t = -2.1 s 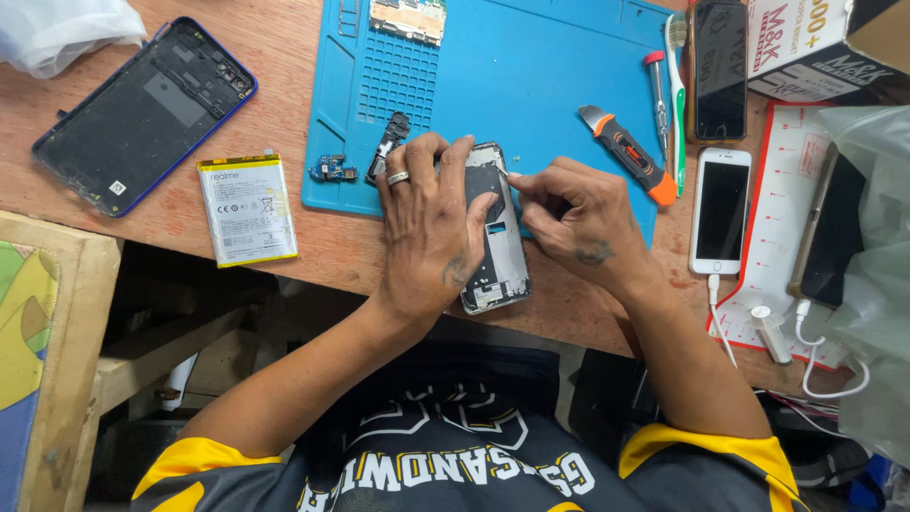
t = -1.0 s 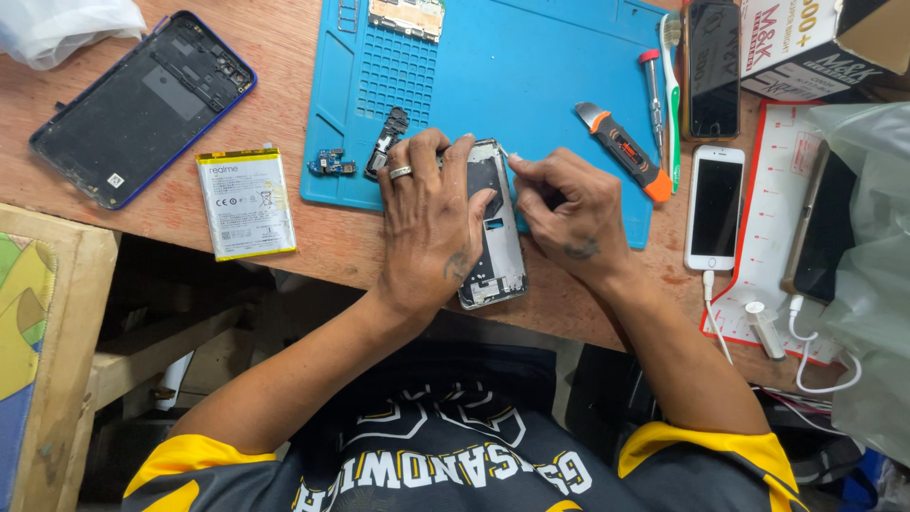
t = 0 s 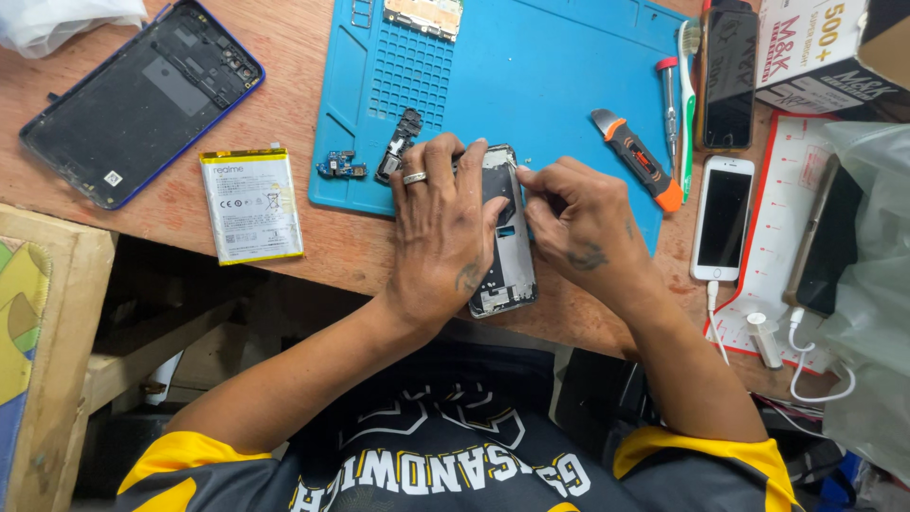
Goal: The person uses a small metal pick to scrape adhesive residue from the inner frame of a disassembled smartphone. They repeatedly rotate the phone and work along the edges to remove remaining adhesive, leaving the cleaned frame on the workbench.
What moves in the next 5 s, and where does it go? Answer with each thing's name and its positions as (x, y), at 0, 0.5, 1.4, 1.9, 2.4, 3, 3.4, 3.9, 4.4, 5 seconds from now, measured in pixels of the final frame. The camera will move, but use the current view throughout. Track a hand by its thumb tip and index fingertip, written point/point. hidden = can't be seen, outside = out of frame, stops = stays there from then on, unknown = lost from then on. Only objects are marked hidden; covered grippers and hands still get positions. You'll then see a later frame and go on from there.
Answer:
right hand: (529, 194)/(522, 177) (525, 192)/(517, 169) (538, 204)/(524, 178) (524, 197)/(522, 193) (530, 196)/(521, 178) (524, 198)/(530, 199) (519, 201)/(517, 187) (518, 200)/(511, 180) (527, 191)/(525, 179) (516, 185)/(518, 183)

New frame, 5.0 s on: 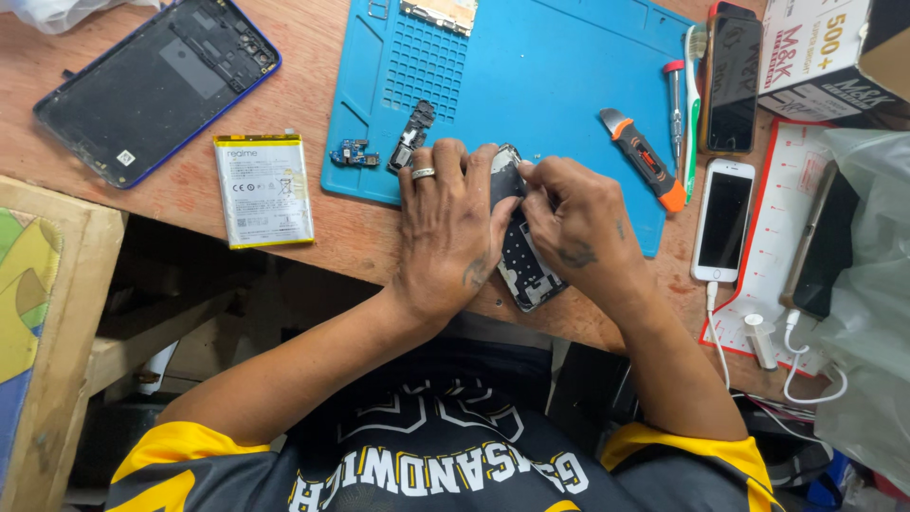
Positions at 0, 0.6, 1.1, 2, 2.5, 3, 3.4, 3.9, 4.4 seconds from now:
right hand: (525, 180)/(527, 179) (525, 177)/(531, 171) (537, 190)/(531, 173) (558, 176)/(531, 169) (548, 151)/(540, 150) (555, 172)/(545, 154) (553, 182)/(535, 160) (550, 179)/(525, 153) (553, 165)/(539, 140)

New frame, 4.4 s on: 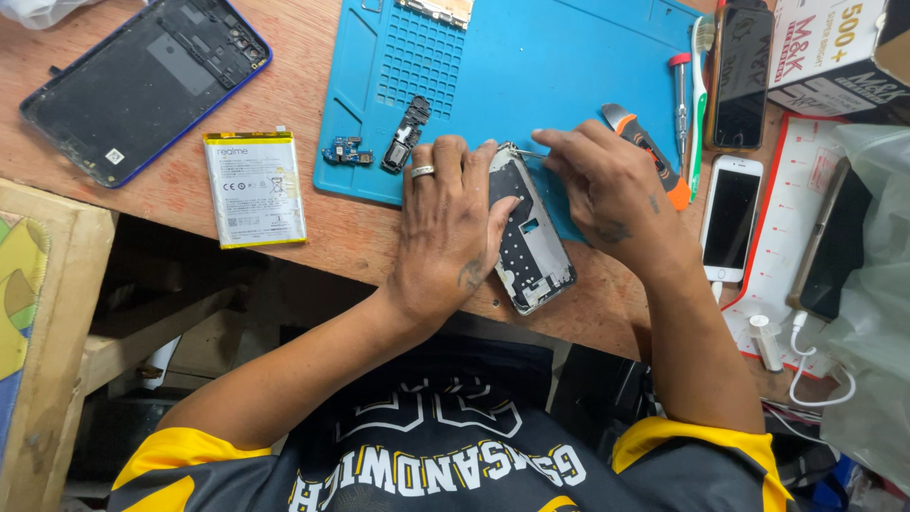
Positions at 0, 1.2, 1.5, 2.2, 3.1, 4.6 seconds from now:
right hand: (553, 164)/(538, 138) (552, 176)/(536, 151) (545, 181)/(528, 152) (555, 169)/(526, 149) (546, 164)/(535, 155) (535, 148)/(530, 143)

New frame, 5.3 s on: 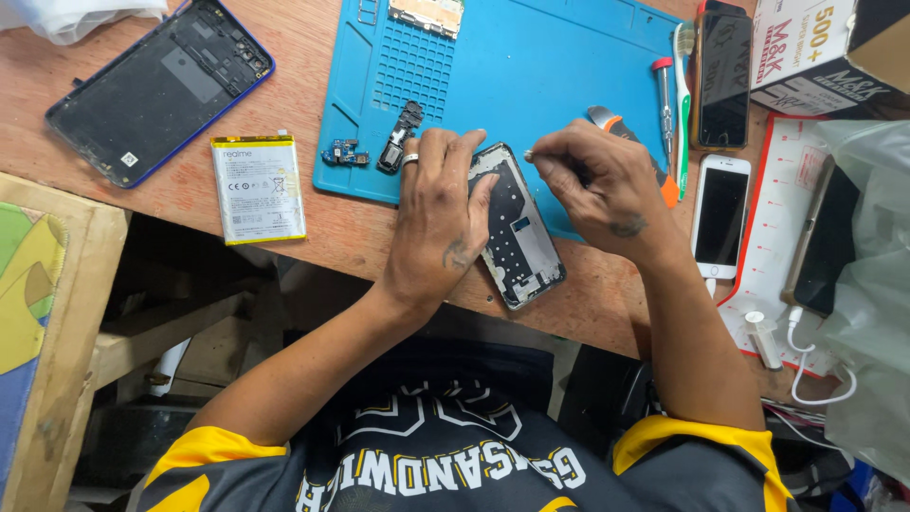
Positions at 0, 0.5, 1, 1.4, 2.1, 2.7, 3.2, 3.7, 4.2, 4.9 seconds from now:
smartphone inner frame: (508, 228) (511, 225) (495, 240) (452, 199) (451, 195) (451, 198) stops
small metal pick: (530, 155) (560, 259) (569, 168) (551, 184) (543, 187) (543, 186) (545, 188) (542, 191) (539, 193) (537, 197)
left hand: (490, 181)/(478, 134) (476, 179)/(486, 140) (531, 229)/(491, 154) (489, 233)/(495, 145) (512, 217)/(496, 139) stops
right hand: (537, 162)/(535, 155) (566, 264)/(560, 250) (574, 185)/(573, 159) (574, 209)/(562, 177) (583, 211)/(550, 187) (587, 198)/(551, 179) (570, 200)/(556, 180) (552, 204)/(551, 191) (552, 209)/(549, 194) (565, 214)/(547, 199)

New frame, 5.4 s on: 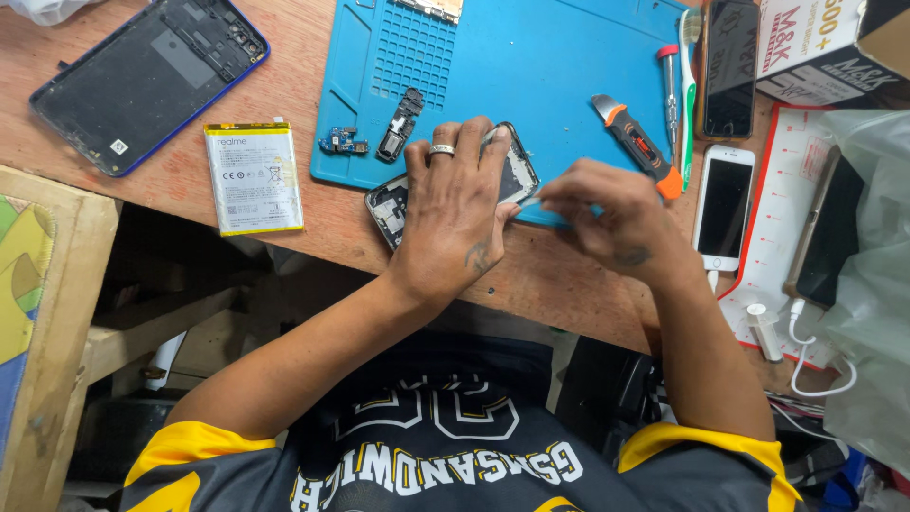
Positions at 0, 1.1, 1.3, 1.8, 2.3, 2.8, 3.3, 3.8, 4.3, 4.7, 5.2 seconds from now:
smartphone inner frame: (452, 192) (456, 108) (456, 117) (466, 136) (472, 193) (485, 186) (503, 188) (502, 208) (491, 209) (490, 207) (479, 202)
small metal pick: (532, 202) (623, 216) (641, 218) (616, 269) (582, 227) (550, 186) (553, 242) (567, 247) (565, 198) (557, 214) (553, 203)
left hand: (512, 209)/(500, 132) (523, 133)/(466, 36) (520, 130)/(467, 40) (530, 155)/(490, 68) (524, 240)/(505, 119) (502, 237)/(492, 127) (528, 248)/(509, 102) (569, 271)/(543, 144) (542, 240)/(519, 151) (537, 240)/(516, 152) (531, 231)/(518, 153)
right hand: (557, 208)/(540, 196) (583, 173)/(577, 137) (549, 217)/(528, 163) (548, 303)/(508, 248) (640, 268)/(642, 208) (559, 207)/(557, 176) (562, 215)/(562, 202) (562, 229)/(564, 210) (573, 221)/(576, 182) (566, 240)/(565, 204) (574, 237)/(566, 203)

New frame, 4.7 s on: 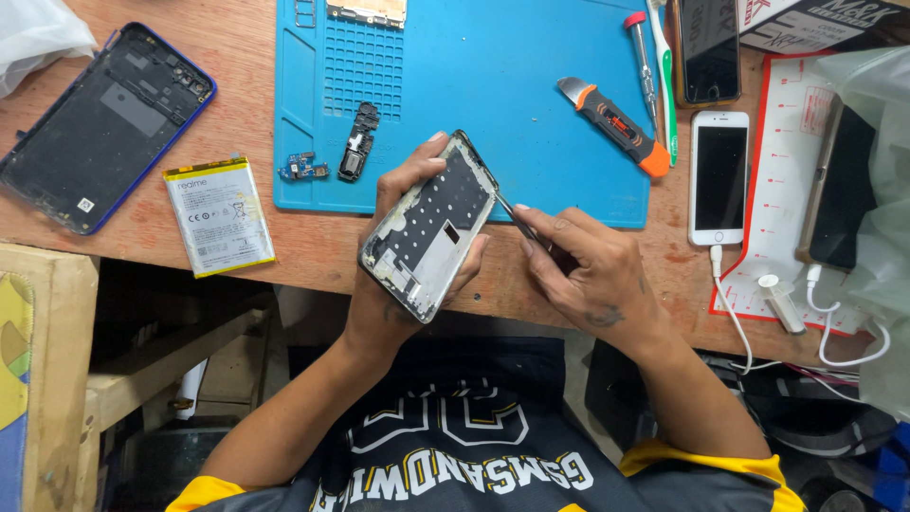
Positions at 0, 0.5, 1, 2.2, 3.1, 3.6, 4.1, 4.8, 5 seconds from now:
smartphone inner frame: (429, 226) (420, 221) (396, 218) (382, 217) (386, 216) (384, 216) (389, 219) stops
small metal pick: (516, 218) (510, 207) (514, 207) (500, 205) (510, 213) (502, 207) stops
left hand: (487, 252)/(444, 168) (480, 243)/(449, 167) (461, 239)/(419, 157) (446, 242)/(403, 153) (442, 243)/(407, 150) (440, 242)/(405, 151) (440, 249)/(414, 159) stops
right hand: (528, 243)/(520, 207) (536, 239)/(521, 205) (536, 217)/(527, 196) (528, 213)/(512, 197) (510, 231)/(513, 205) (515, 219)/(505, 201) (517, 209)/(510, 200) (519, 216)/(509, 203) (519, 222)/(507, 204)

